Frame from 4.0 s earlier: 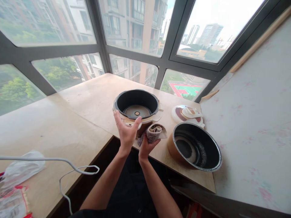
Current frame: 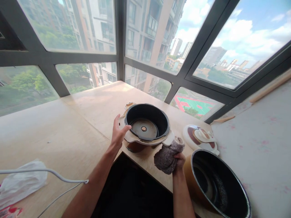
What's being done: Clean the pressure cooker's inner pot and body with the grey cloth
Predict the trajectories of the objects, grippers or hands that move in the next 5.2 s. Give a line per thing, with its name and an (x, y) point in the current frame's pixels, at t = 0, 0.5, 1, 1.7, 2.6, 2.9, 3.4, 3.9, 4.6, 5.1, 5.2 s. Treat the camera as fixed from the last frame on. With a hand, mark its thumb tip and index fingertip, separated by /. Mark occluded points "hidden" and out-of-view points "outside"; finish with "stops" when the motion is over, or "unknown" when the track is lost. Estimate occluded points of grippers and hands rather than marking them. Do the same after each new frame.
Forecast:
pressure cooker body: (145, 127) (143, 125) (143, 125) (144, 127) (136, 122) (134, 119) (138, 123) (144, 124) (144, 124) (141, 120) (141, 120)
grey cloth: (168, 156) (153, 162) (161, 146) (170, 141) (167, 114) (168, 116) (169, 118) (173, 144) (172, 153) (176, 181) (195, 206)
left hand: (130, 126)/(121, 115) (126, 111)/(128, 102) unknown
right hand: (175, 153)/(173, 147) (156, 162)/(155, 147) (161, 145)/(165, 139) (170, 142)/(174, 136) (169, 110)/(165, 108) unknown

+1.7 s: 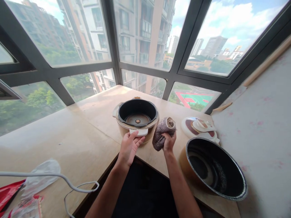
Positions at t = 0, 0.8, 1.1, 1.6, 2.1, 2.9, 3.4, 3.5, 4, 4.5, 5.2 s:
pressure cooker body: (137, 121) (132, 119) (129, 116) (135, 119) (141, 120) (140, 120) (137, 116) stops
copper-coloured inner pot with black lining: (213, 168) (213, 168) (213, 168) (213, 168) (213, 168) (213, 168) (213, 168) (213, 168) (205, 161) (212, 161) (210, 164)
grey cloth: (163, 132) (160, 108) (160, 109) (161, 111) (165, 134) (169, 144) (171, 167) (189, 186) (225, 171) (199, 164) (212, 163)
left hand: (138, 130)/(136, 130) (116, 127)/(113, 126) (112, 119)/(109, 121) (114, 112)/(111, 114) (123, 104)/(122, 105) (121, 104)/(120, 106) (155, 142)/(150, 144) (173, 147)/(171, 145) (193, 147)/(191, 140) (187, 141)/(190, 139) (189, 152)/(192, 138)
right hand: (163, 132)/(167, 127) (160, 104)/(157, 103) unknown

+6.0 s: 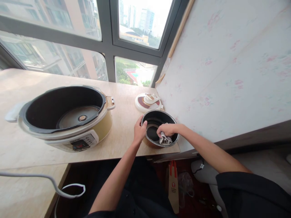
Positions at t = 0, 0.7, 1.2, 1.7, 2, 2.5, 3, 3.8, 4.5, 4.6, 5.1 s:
copper-coloured inner pot with black lining: (160, 129) (162, 128) (159, 128) (157, 127) (161, 127) (157, 127) (153, 129) (146, 136) (143, 139) (143, 138) (141, 138)
grey cloth: (165, 139) (147, 116) (163, 118) (173, 131) (203, 140) (188, 142) (176, 127) (171, 124) (167, 137) (168, 134) (165, 123)
left hand: (146, 121)/(144, 115) (143, 119)/(144, 115) (144, 121)/(143, 115) (143, 121)/(145, 114) (161, 130)/(165, 125) (166, 139)/(160, 142) (155, 136)/(150, 141) (130, 139)/(136, 130) (140, 132)/(132, 147) (136, 133)/(130, 146) (113, 129)/(118, 142)
right hand: (167, 135)/(162, 139) (147, 122)/(147, 115) (163, 113)/(163, 107) (177, 127)/(179, 121) (201, 139)/(212, 133) (187, 144)/(193, 141) (178, 128)/(178, 121) (161, 118)/(163, 110) (164, 128)/(166, 122) (165, 124)/(166, 119) (164, 117)/(159, 113)

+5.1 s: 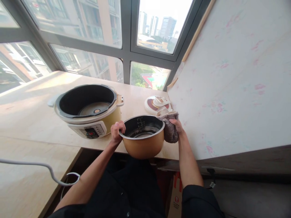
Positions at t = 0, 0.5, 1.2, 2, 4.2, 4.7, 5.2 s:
copper-coloured inner pot with black lining: (142, 136) (146, 136) (136, 134) (138, 133) (57, 73) (69, 86) (76, 89)
grey cloth: (170, 126) (173, 129) (152, 138) (163, 125) hidden (162, 127) (162, 127)
left hand: (118, 122)/(121, 135) (121, 119)/(129, 128) (133, 117)/(131, 132) (119, 116)/(115, 130) outside (26, 70)/(15, 57) (46, 80)/(36, 68)
right hand: (169, 119)/(165, 115) (169, 120)/(166, 120) (150, 128)/(150, 126) (162, 114)/(161, 117) (99, 56)/(100, 68) unknown

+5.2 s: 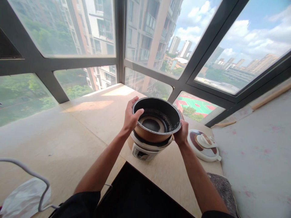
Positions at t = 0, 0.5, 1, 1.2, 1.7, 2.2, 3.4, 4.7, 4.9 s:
copper-coloured inner pot with black lining: (156, 120) (154, 124) (153, 126) (152, 126) (153, 125) (153, 125) (153, 125) hidden hidden
white and brown cooker lid: (203, 145) (203, 145) (203, 145) (203, 145) (203, 145) (202, 143) (204, 133) (149, 124) (149, 124)
left hand: (142, 109)/(138, 98) (139, 115)/(139, 108) (138, 121)/(143, 113) (138, 123)/(145, 116) (139, 124)/(139, 118) (172, 164)/(177, 165) (165, 159)/(169, 160) (163, 163)/(167, 165) (163, 163)/(167, 165)
right hand: (176, 119)/(170, 115) (173, 121)/(168, 116) (170, 129)/(169, 128) (170, 130)/(170, 128) (173, 130)/(173, 121) (207, 139)/(210, 137) (210, 123)/(211, 123) (148, 112)/(150, 107) (147, 113)/(150, 108)

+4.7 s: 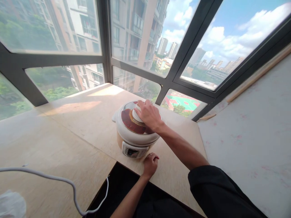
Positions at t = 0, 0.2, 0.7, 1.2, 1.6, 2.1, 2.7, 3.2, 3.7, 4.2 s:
pressure cooker body: (135, 144) (135, 144) (135, 144) (135, 144) (135, 144) (136, 149) stops
left hand: (154, 159)/(158, 161) (154, 159)/(158, 161) (154, 159)/(158, 160) (156, 164)/(162, 167) (116, 124)/(115, 120) (118, 113)/(116, 111) stops
right hand: (135, 109)/(138, 104) (135, 111)/(138, 105) (136, 111)/(139, 107) (135, 111)/(138, 106) (135, 113)/(137, 107) (134, 114)/(134, 108) (135, 117)/(132, 111) (136, 117)/(131, 110) (157, 112)/(155, 107) (163, 121)/(159, 121)

